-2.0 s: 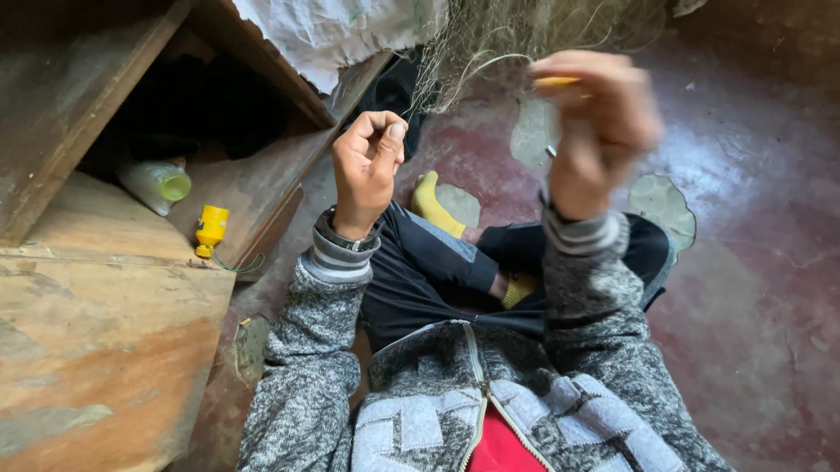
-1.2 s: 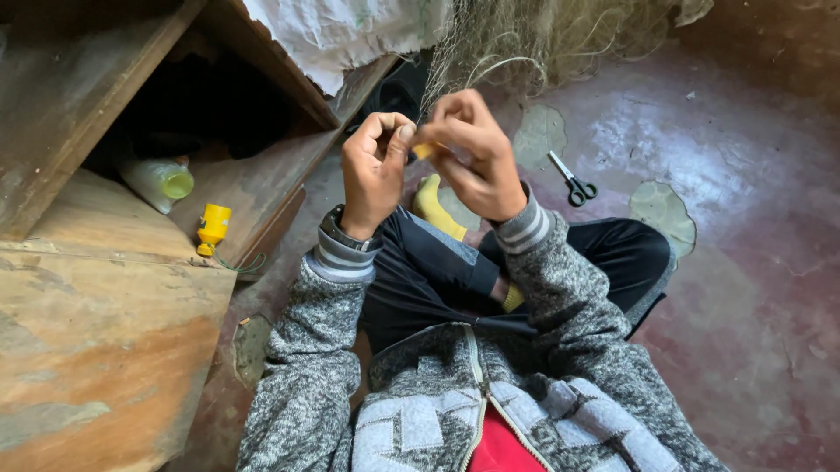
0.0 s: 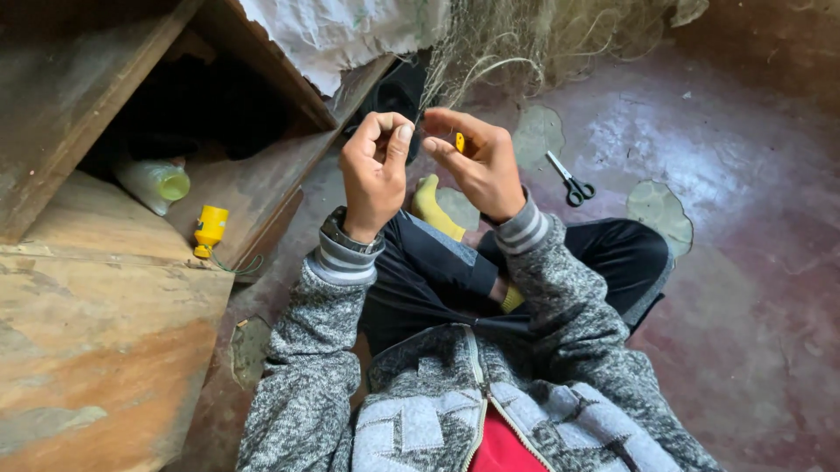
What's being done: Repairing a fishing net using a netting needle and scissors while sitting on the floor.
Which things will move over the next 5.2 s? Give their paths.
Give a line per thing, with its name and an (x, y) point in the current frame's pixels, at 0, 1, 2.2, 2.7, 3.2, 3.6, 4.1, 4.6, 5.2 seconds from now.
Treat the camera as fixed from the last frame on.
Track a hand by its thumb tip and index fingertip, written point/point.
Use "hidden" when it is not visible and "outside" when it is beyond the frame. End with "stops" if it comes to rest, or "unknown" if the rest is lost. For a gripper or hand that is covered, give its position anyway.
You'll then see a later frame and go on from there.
orange netting needle: (459, 142) (479, 116) (453, 220) (456, 219) (475, 213) (491, 121) (530, 214) (557, 207) (522, 291)
pale mesh fishing net: (505, 37) (493, 45) (506, 48) (520, 45) (521, 42) (510, 44) (518, 83) (497, 95) (447, 101)
left hand: (400, 126)/(409, 128) (394, 130)/(401, 136) (405, 151)/(414, 157) (421, 154)/(429, 166) (429, 145)/(431, 155) (423, 142)/(424, 157) (441, 187)/(478, 220) (400, 179)/(456, 166) (401, 196)/(413, 210)
right hand: (422, 141)/(423, 113) (443, 122)/(436, 121) (432, 207)/(409, 210) (438, 206)/(419, 209) (459, 199)/(436, 196) (466, 107)/(472, 85) (508, 195)/(504, 183) (527, 192)/(525, 184) (487, 277)/(477, 271)

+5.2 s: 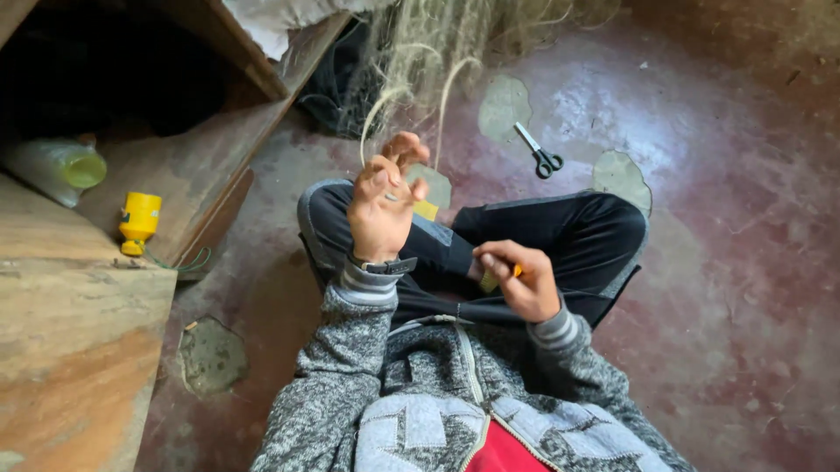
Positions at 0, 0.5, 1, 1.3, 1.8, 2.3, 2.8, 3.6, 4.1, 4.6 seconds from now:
orange netting needle: (516, 270) (480, 312) (492, 279) (499, 183) (487, 175) (494, 184) (507, 180) (513, 191) (549, 211) (559, 206)
pale mesh fishing net: (433, 59) (421, 74) (408, 76) (429, 75) (412, 77) (424, 71) (434, 71) (433, 72) (421, 77) (414, 76)
left hand: (383, 172)/(396, 188) (387, 182)/(398, 192) (389, 196)/(402, 217) (394, 209)/(400, 236) (385, 195)/(374, 219) (386, 177)/(391, 153) (388, 171)/(399, 171) (379, 196)/(409, 172) (382, 218)/(399, 175) (370, 221)/(389, 182)
right hand: (477, 258)/(466, 251) (461, 305)/(439, 296) (465, 267)/(447, 251) (467, 173)/(451, 146) (446, 168)/(448, 169) (454, 173)/(455, 176) (469, 167)/(470, 170) (478, 174)/(476, 177) (573, 198)/(530, 177) (566, 213)/(557, 200)

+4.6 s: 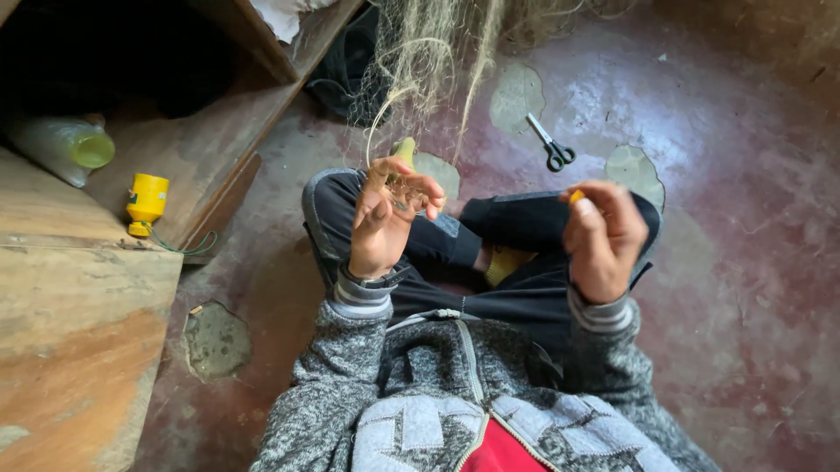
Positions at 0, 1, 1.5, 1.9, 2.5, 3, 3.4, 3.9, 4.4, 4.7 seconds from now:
orange netting needle: (576, 198) (446, 298) (438, 307) (424, 320) (419, 325) (422, 326) (422, 327) (436, 315) (438, 315) (437, 327)
pale mesh fishing net: (433, 59) (438, 57) (424, 55) (446, 56) (438, 58) (440, 60) (440, 61) (432, 65) (415, 67) (424, 71)
left hand: (384, 207)/(403, 168) (362, 171)/(401, 158) (356, 170)/(391, 168) (371, 161)/(398, 166) (367, 161)/(405, 157) (366, 159)/(403, 156) (363, 159)/(402, 155) (364, 167)/(393, 177) (338, 176)/(359, 198) (370, 188)/(395, 191)
right hand: (583, 205)/(574, 192) (438, 301)/(432, 291) (430, 313)/(423, 298) (417, 327)/(411, 311) (412, 332)/(408, 314) (413, 333)/(409, 314) (413, 335)/(409, 317) (427, 320)/(423, 303) (428, 319)/(424, 304) (432, 334)/(425, 317)

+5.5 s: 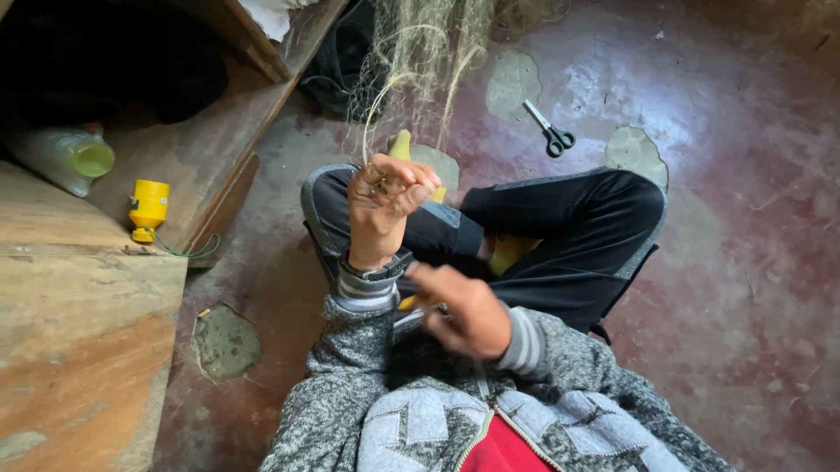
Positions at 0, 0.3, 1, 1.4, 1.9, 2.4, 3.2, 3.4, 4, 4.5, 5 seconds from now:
orange netting needle: (411, 303) (479, 193) (438, 168) (450, 168) (434, 150) (447, 150) (423, 180) (528, 194) (535, 168) (484, 176) (540, 190)
pale mesh fishing net: (427, 59) (425, 63) (426, 58) (419, 55) (414, 51) (416, 42) (422, 41) (423, 45) (404, 49) (413, 49) (401, 55)
left hand: (429, 188)/(411, 184) (421, 194)/(403, 188) (424, 192)/(404, 189) (429, 193)/(411, 192) (419, 200)/(401, 197) (423, 201)/(408, 198) (408, 184)/(393, 181) (398, 186)/(394, 176) (352, 184)/(374, 196) (357, 187)/(377, 200) (365, 189)/(373, 203)
right hand: (425, 312)/(407, 270) (486, 204)/(481, 186) (441, 177)/(435, 154) (445, 168)/(448, 165) (438, 137)/(430, 143) (421, 143)/(425, 150) (420, 199)/(413, 193) (542, 206)/(517, 210) (492, 177)/(484, 186) (444, 186)/(436, 188) (493, 201)/(472, 200)

